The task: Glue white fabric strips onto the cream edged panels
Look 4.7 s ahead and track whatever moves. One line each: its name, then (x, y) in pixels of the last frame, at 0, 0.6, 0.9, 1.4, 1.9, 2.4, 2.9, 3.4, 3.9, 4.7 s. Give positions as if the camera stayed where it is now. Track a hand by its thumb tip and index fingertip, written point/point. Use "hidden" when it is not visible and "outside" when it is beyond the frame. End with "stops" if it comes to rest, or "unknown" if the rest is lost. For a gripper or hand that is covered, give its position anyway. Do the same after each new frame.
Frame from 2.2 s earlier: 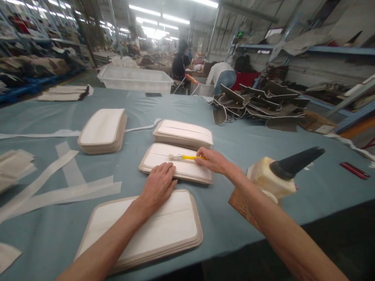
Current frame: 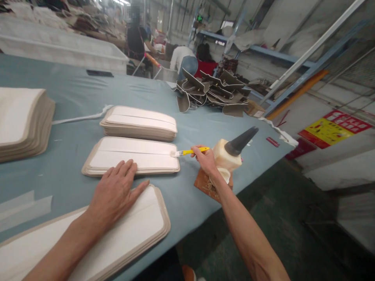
yellow-handled glue brush: (190, 152) (195, 150) (197, 161) (202, 166) (200, 165) (199, 166) (197, 163) (159, 147) (162, 150) (162, 150)
cream-edged white panel: (132, 154) (132, 154) (132, 154) (132, 154) (132, 154) (132, 154) (131, 146) (102, 96) (102, 150) (25, 242)
left hand: (145, 181)/(136, 165) (136, 171)/(137, 167) (136, 170)/(135, 173) (138, 172)/(137, 169) (136, 173)/(132, 173) (128, 169)/(131, 170) (121, 149)/(123, 149) (58, 121)/(53, 122) (48, 186)/(51, 193) unknown
right hand: (192, 146)/(192, 151) (201, 145)/(199, 149) (202, 156)/(200, 160) (207, 162)/(205, 166) (208, 162)/(205, 166) (208, 164)/(204, 166) (212, 163)/(205, 165) (168, 140)/(169, 145) (182, 147)/(180, 154) (119, 211)/(134, 203)

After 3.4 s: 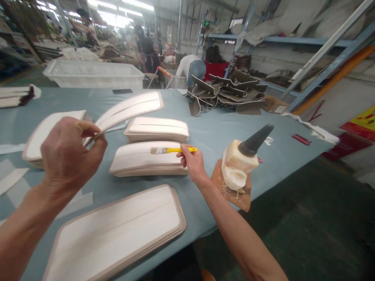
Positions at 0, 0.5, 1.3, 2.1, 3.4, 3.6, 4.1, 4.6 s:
cream-edged white panel: (126, 110) (126, 154) (83, 219) (123, 225) (116, 235) stops
left hand: (99, 133)/(96, 134) (94, 180)/(97, 185) outside/(0, 234) (53, 248)/(66, 244) (88, 222)/(87, 202) (141, 198)/(135, 189) (147, 197)/(143, 195) (149, 198)/(146, 198)
right hand: (180, 143)/(181, 148) (193, 149)/(193, 155) (142, 202)/(154, 198) (165, 203)/(176, 198) (181, 215)/(185, 225) outside outside/(142, 280) outside/(140, 273)

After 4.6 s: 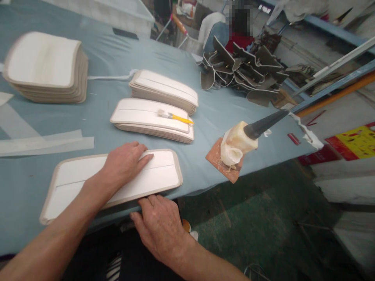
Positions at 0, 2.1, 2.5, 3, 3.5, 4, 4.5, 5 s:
white fabric strip: (15, 123) (15, 123) (15, 123) outside outside outside outside (2, 215)
left hand: (150, 154)/(146, 155) outside outside/(4, 155) outside/(11, 159) outside/(10, 163) outside/(5, 161) outside outside

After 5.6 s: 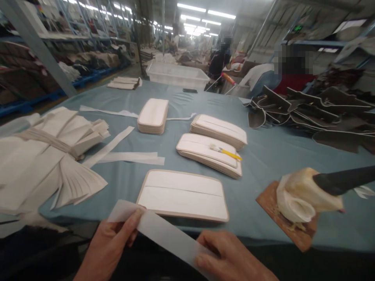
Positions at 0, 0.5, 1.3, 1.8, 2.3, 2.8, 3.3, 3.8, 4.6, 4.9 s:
white fabric strip: (164, 233) (150, 237) (156, 211) (159, 196) (159, 193) (159, 192) (160, 193) (161, 192) stops
left hand: (142, 212)/(138, 231) (158, 218)/(150, 235) (145, 206)/(146, 219) (135, 197)/(137, 199) (136, 196)/(139, 196) (139, 197)/(141, 197) (137, 198)/(139, 196) (137, 198)/(141, 194) (139, 197)/(145, 187) (138, 197)/(145, 187)
right hand: (197, 255)/(198, 258) (151, 228)/(154, 229) (150, 200)/(157, 208) (156, 187)/(160, 194) (157, 185)/(163, 192) stops

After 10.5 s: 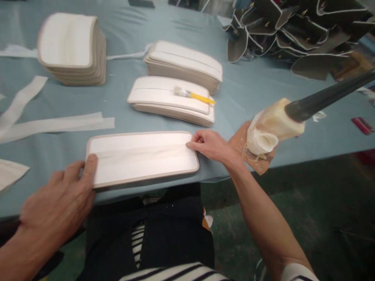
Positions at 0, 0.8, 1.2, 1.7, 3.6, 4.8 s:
yellow-handled glue brush: (195, 96) (195, 96) (195, 96) (195, 96) (195, 96) (197, 80)
left hand: (92, 184)/(90, 161) (85, 184)/(90, 160) (75, 193)/(82, 163) (133, 180)/(127, 155) (96, 152)/(95, 133) (136, 95)/(133, 102)
right hand: (188, 145)/(192, 147) (139, 186)/(147, 151) (143, 187)/(149, 152) (143, 190)/(149, 151) (207, 98)/(207, 92) (193, 65)/(194, 84)

